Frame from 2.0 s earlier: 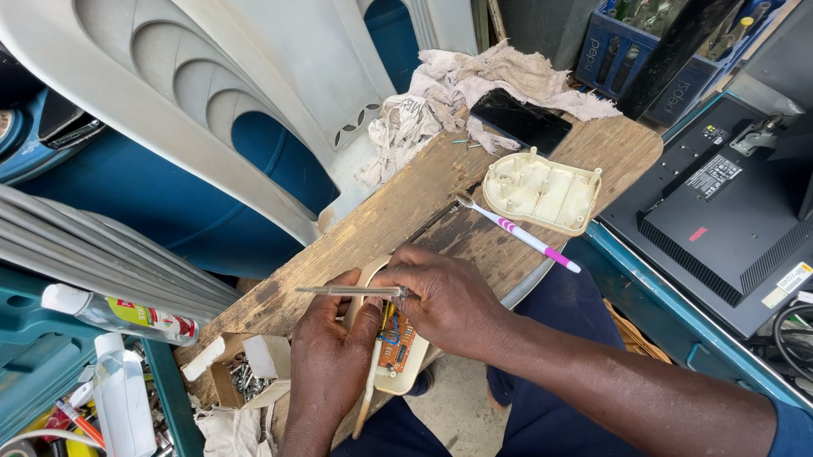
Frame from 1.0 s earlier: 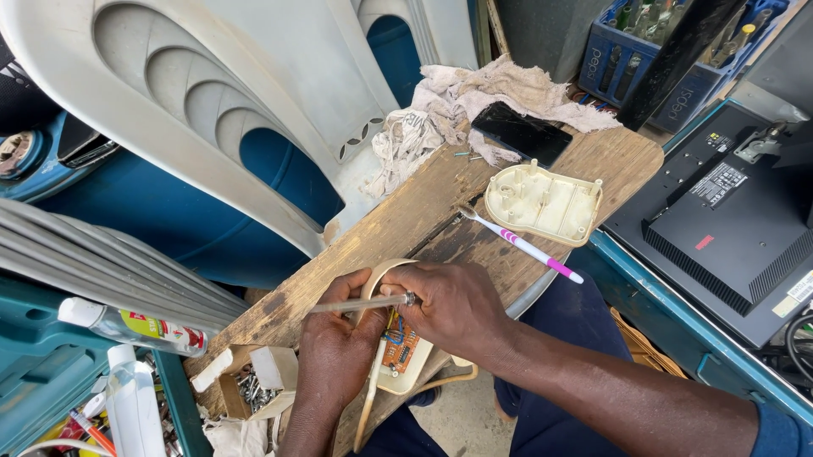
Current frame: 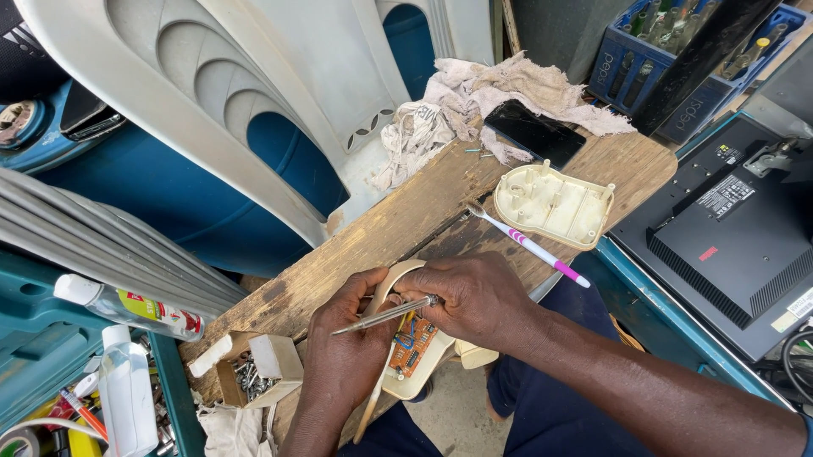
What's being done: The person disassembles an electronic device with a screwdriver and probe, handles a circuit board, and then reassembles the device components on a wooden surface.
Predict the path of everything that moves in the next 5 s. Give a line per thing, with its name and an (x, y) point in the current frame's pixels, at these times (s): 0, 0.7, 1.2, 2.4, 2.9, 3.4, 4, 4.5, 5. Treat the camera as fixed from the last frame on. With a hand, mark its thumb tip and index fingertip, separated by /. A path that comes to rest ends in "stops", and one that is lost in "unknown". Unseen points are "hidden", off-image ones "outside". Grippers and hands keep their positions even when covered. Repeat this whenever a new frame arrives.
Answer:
clear-handled tester screwdriver: (387, 315) (399, 337) (476, 287) (498, 253) (499, 255) (505, 254) (502, 259) (506, 259) (510, 262)
cream device housing with circuit board and cord: (410, 338) (410, 339) (419, 327) (428, 331) (427, 331) (427, 334) (426, 336) stops
left hand: (398, 298)/(389, 274) (397, 300)/(398, 273) (387, 308)/(389, 270) (388, 315)/(400, 272) stops
right hand: (415, 300)/(397, 287) (431, 320)/(399, 276) (523, 303)/(492, 291) (527, 253)/(519, 234) (525, 258)/(525, 239) (532, 255)/(541, 241) (528, 263)/(531, 248) (539, 262)/(539, 247) (538, 266)/(539, 262)

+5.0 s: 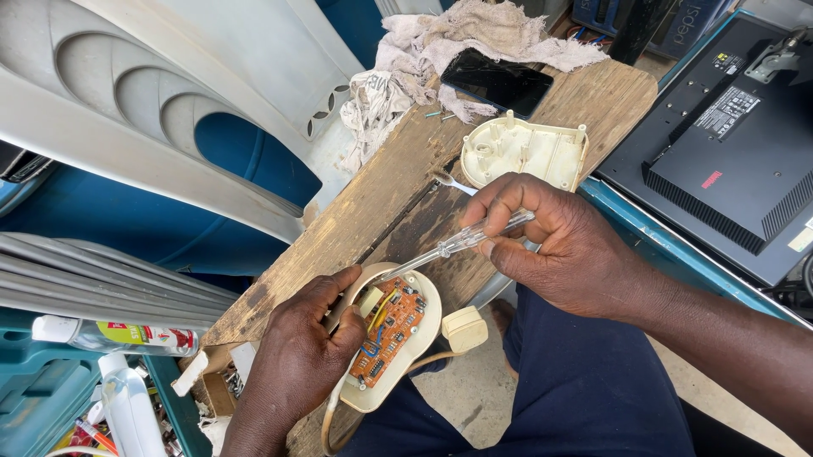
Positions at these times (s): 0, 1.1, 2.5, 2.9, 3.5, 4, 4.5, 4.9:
clear-handled tester screwdriver: (455, 244) (458, 242) (446, 257) (450, 255) (445, 256) (439, 259) (428, 268) (437, 256)
right hand: (488, 243)/(485, 239) (493, 243)/(496, 237) (486, 266)/(476, 266) (492, 260)/(483, 262) (485, 262)/(478, 263) (481, 264)/(471, 265) (469, 275)/(462, 279) (475, 262)/(465, 264)

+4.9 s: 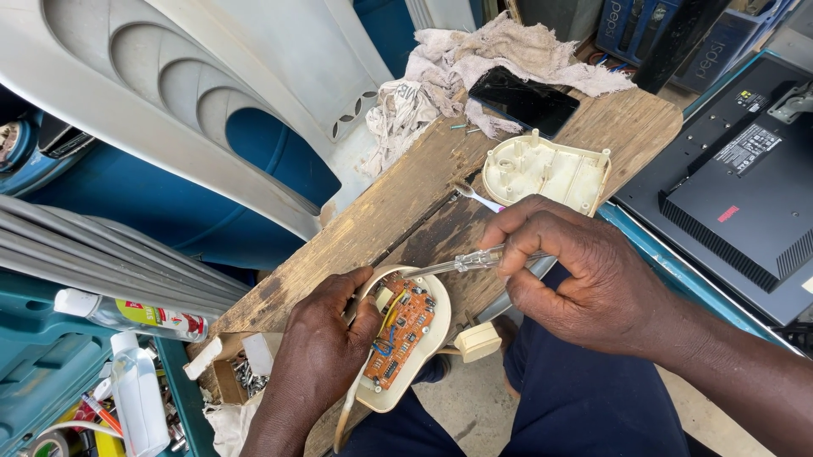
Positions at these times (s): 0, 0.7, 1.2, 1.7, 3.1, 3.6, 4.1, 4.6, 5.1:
clear-handled tester screwdriver: (473, 261) (469, 259) (460, 261) (485, 255) (526, 253) (517, 259) (500, 254) (445, 227) (449, 225)
cream device housing with circuit board and cord: (400, 335) (397, 335) (398, 335) (394, 330) (376, 321) (378, 323) (378, 319) (356, 278) (335, 281)
left hand: (366, 304)/(371, 271) (364, 303)/(369, 272) (363, 301)/(372, 273) (358, 302)/(349, 291) (339, 293)/(336, 291) (341, 297)/(332, 295) (340, 289)/(336, 294) (313, 280)/(301, 262) (339, 323)/(306, 291)
right hand: (510, 270)/(501, 271) (504, 269)/(498, 269) (494, 270)/(491, 272) (519, 249)/(508, 231) (396, 275)/(401, 268) (388, 273)/(393, 267) (398, 273)/(393, 263) (443, 233)/(447, 234) (448, 235)/(438, 228)

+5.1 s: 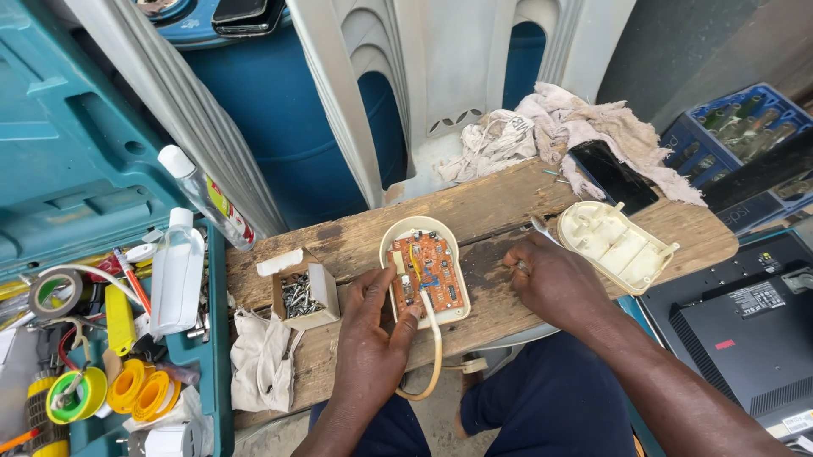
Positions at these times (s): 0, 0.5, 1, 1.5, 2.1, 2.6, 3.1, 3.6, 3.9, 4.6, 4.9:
clear-handled tester screwdriver: (522, 267) (521, 264) (572, 259) (655, 278) (572, 335) (527, 349) (527, 346) (528, 338) (528, 336) (508, 328) (495, 325)
cream device housing with circuit board and cord: (424, 270) (420, 273) (425, 271) (429, 272) (433, 292) (430, 277) (427, 280) (427, 277) (428, 277) (437, 284) (430, 292)
cream plastic back cover: (615, 245) (615, 245) (615, 245) (616, 242) (462, 253) (428, 261) (426, 267) (426, 266) (427, 265) (437, 275) (430, 284)
left hand: (413, 309)/(393, 267) (425, 311)/(385, 257) (440, 313)/(393, 257) (437, 317)/(392, 258) (390, 273)/(386, 235) (396, 247)/(398, 238) (390, 255)/(381, 237) (393, 263)/(380, 239) (398, 267)/(381, 243) (404, 259)/(390, 251) (423, 262)/(398, 241)
right hand: (520, 275)/(509, 265) (507, 269)/(504, 268) (539, 256)/(543, 248) (633, 281)/(629, 273) (539, 276)/(519, 265) (466, 271)/(470, 274) (461, 275)/(470, 278) (463, 274)/(471, 276) (463, 277)/(474, 277) (455, 257)/(469, 269) (449, 262)/(472, 257)

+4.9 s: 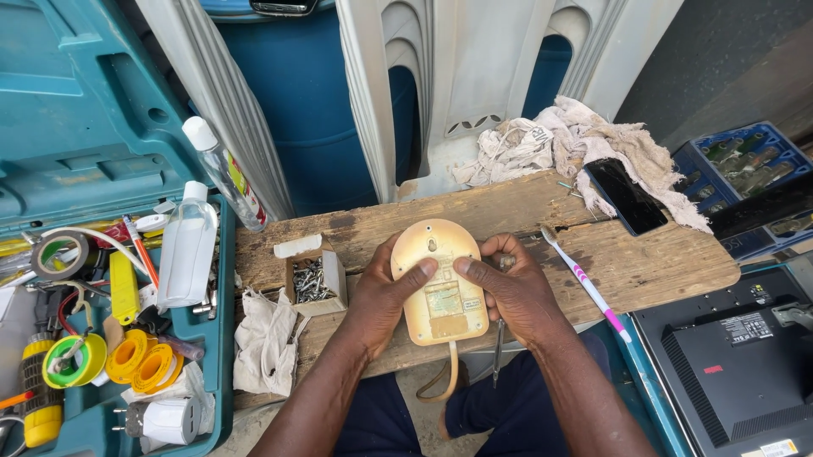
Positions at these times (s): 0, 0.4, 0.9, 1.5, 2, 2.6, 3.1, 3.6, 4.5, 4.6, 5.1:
clear-handled tester screwdriver: (500, 328) (519, 332) (504, 350) (513, 353) (539, 360) (626, 184) (675, 211) (682, 211) (674, 199) (682, 200) (526, 197)
left hand: (439, 259)/(411, 236) (440, 259)/(420, 235) (446, 283)/(414, 233) (440, 259)/(421, 240) (440, 255)/(421, 243) (440, 258)/(408, 214) (440, 257)/(413, 217) (440, 254)/(412, 216) (439, 255)/(413, 214) (438, 254)/(416, 214) (454, 253)/(411, 213)
right hand: (461, 261)/(483, 259) (464, 261)/(484, 239) (461, 284)/(458, 274) (461, 278)/(454, 280) (458, 269)/(467, 280) (606, 186)/(595, 193) (591, 197)/(571, 194) (593, 190)/(571, 193) (578, 183)/(582, 182) (585, 178)/(586, 174) (517, 202)/(512, 204)

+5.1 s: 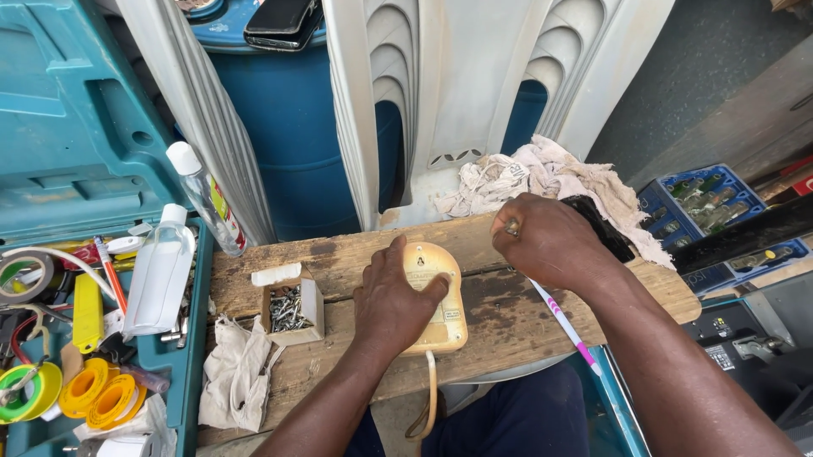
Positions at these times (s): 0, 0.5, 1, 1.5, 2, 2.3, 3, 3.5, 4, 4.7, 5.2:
clear-handled tester screwdriver: (513, 227) (503, 278) (563, 339) (558, 350) (555, 348) (558, 349) (551, 347) (554, 344) (543, 337) (543, 341) (595, 257)
cream device housing with circuit board and cord: (429, 305) (434, 305) (434, 306) (458, 300) (469, 298) (470, 296) (457, 297) (453, 297) (451, 298) stops
cream plastic back cover: (429, 297) (434, 296) (435, 297) (459, 291) (463, 288) (464, 287) (458, 288) (454, 290) (452, 291) stops
small metal screw: hidden hidden (488, 289) (502, 292) (500, 289) (499, 288) (496, 284) (488, 269) (483, 271) (487, 273) hidden
left hand: (444, 279)/(402, 238) (464, 293)/(407, 236) (467, 292)/(414, 237) (499, 360)/(452, 243) (488, 352)/(458, 236) (489, 355)/(468, 237) (485, 359)/(470, 255) (485, 357)/(466, 265) (483, 355)/(461, 264) (484, 360)/(459, 257) (482, 321)/(436, 251)
right hand: (505, 232)/(500, 233) (486, 284)/(475, 295) (497, 279)/(486, 283) (510, 285)/(499, 284) (510, 283)/(500, 283) (510, 280)/(502, 279) (507, 283)/(491, 278) (508, 269)/(492, 263) (501, 267)/(488, 262) (505, 270)/(488, 267) (581, 276)/(573, 272)

